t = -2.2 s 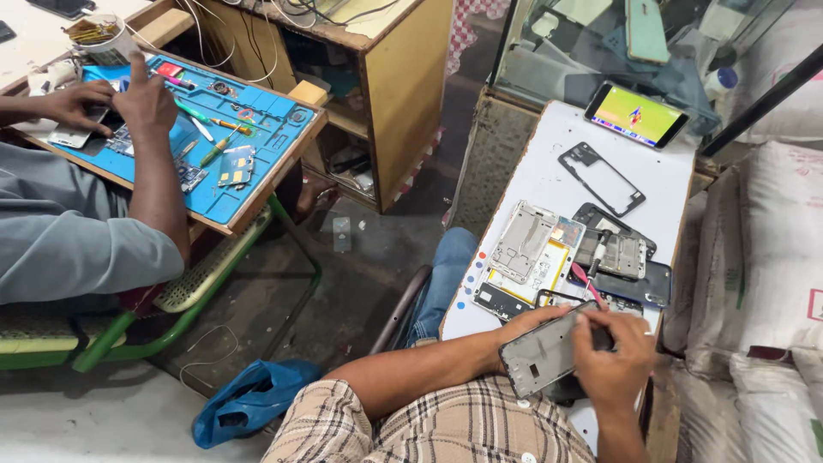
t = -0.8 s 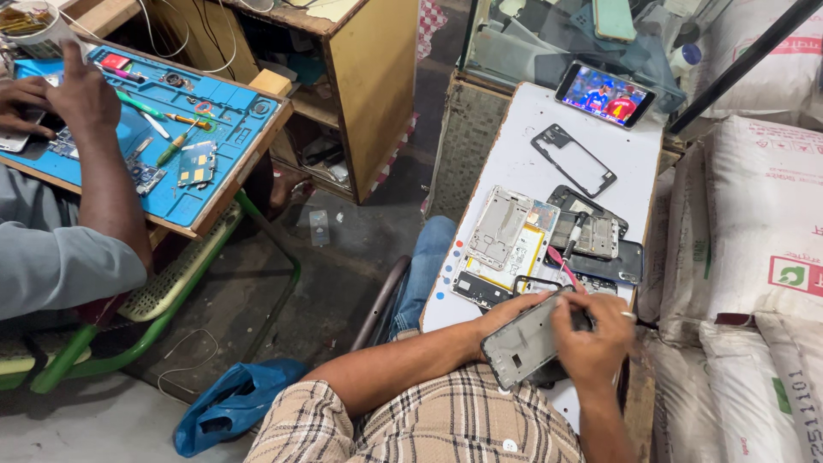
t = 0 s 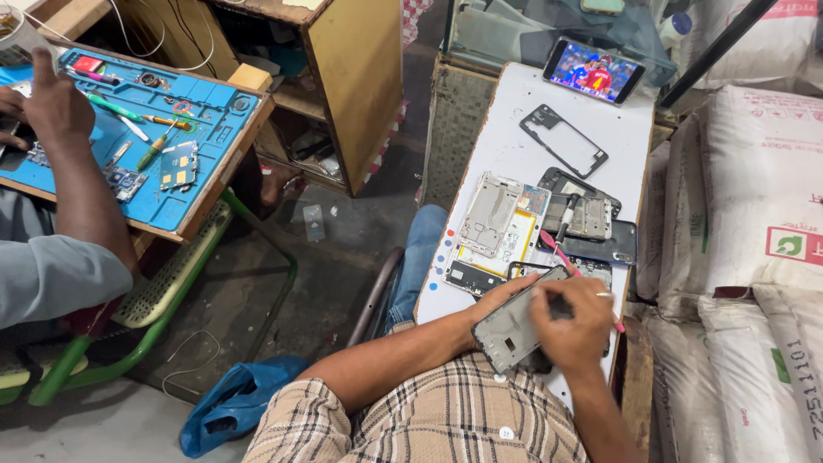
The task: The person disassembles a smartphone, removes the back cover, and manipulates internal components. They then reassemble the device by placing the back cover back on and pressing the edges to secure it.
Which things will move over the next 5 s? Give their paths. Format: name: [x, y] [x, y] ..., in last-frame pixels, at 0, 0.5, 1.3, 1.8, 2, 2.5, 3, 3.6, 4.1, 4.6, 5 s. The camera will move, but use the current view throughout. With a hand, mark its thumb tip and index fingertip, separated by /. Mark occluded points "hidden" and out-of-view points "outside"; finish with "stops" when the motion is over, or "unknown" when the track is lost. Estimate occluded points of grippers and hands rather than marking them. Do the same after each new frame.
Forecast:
grey metal phone chassis: [521, 322] [521, 322] [530, 319] [536, 322] stops
left hand: [534, 276]/[558, 300] [533, 277]/[559, 300] [531, 273]/[566, 291] [540, 286]/[557, 280] [540, 285]/[558, 277] [545, 286]/[567, 283] [546, 289]/[567, 286] unknown
right hand: [538, 290]/[543, 287] [512, 311]/[520, 308] [564, 281]/[568, 273] [553, 292]/[553, 275] [554, 296]/[553, 278] [584, 186]/[599, 167] [574, 127]/[605, 101] [574, 126]/[605, 102] [573, 131]/[604, 108] [573, 132]/[604, 111] [587, 134]/[613, 111]

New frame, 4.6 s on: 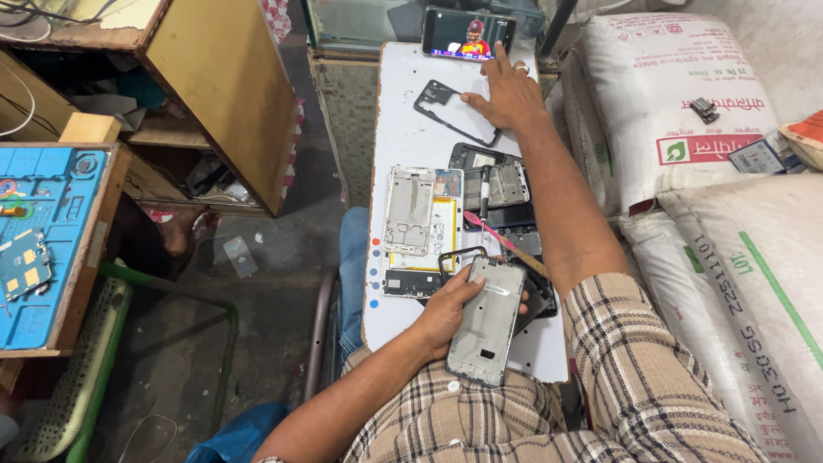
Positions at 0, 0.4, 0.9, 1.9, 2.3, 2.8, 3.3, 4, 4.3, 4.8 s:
grey metal phone chassis: [486, 322] [483, 319] [492, 314] [481, 311] [472, 312] [477, 301] [479, 303] [481, 310] [480, 309] [475, 314]
left hand: [481, 276]/[504, 264] [481, 275]/[502, 261] [485, 272]/[495, 244] [468, 269]/[504, 268] [461, 270]/[494, 276] [467, 268]/[509, 260] [468, 271]/[508, 258] [471, 276]/[512, 262] [472, 277]/[512, 261] [466, 276]/[495, 284]
right hand: [463, 99]/[487, 70] [476, 102]/[493, 71] [508, 285]/[508, 260] [494, 295]/[500, 282] [469, 322]/[471, 312] [445, 344]/[442, 334] [442, 347]/[439, 339] [441, 354]/[438, 346] [437, 346]/[440, 336] [462, 311]/[465, 304]

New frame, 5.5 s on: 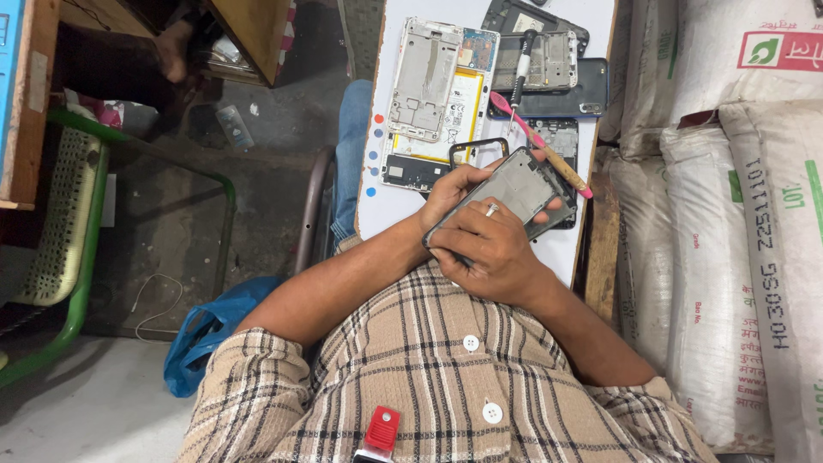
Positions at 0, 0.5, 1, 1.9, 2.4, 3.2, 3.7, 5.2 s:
left hand: [491, 172]/[541, 158] [479, 165]/[521, 174] [480, 170]/[520, 175] [484, 173]/[535, 146] [481, 169]/[526, 148] [476, 167]/[514, 149] [477, 160]/[516, 163] [463, 141]/[508, 137]
right hand: [437, 250]/[435, 242] [488, 223]/[497, 217] [499, 213]/[499, 206] [451, 254]/[447, 247] [446, 252]/[446, 244] [465, 220]/[470, 213] [470, 217]/[477, 211] [578, 161]/[583, 143]

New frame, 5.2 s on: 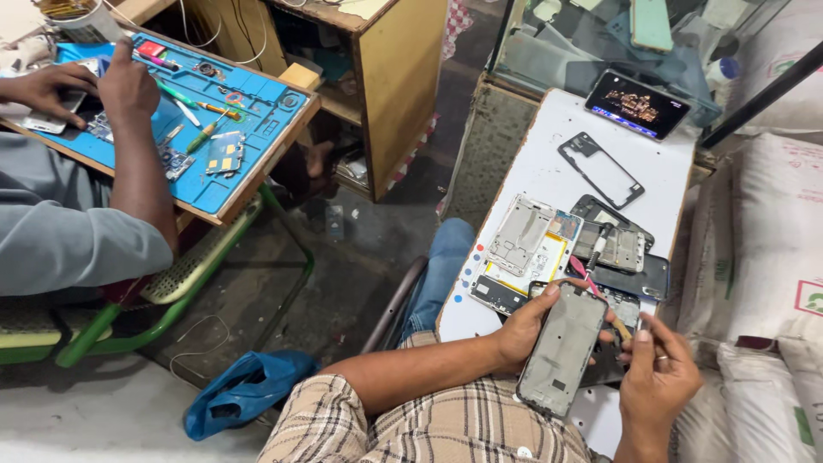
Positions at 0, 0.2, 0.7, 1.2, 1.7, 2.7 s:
grey metal phone chassis: [562, 350] [564, 348] [569, 352] [567, 347] [578, 337] [568, 337]
left hand: [552, 282]/[588, 292] [554, 279]/[591, 287] [561, 285]/[599, 293] [553, 277]/[601, 293] [568, 273]/[618, 276] [549, 269]/[607, 290]
right hand: [643, 332]/[648, 320] [635, 343]/[634, 341] [631, 346]/[635, 346] [632, 345]/[634, 346] [640, 356]/[638, 345] [615, 364]/[607, 354]

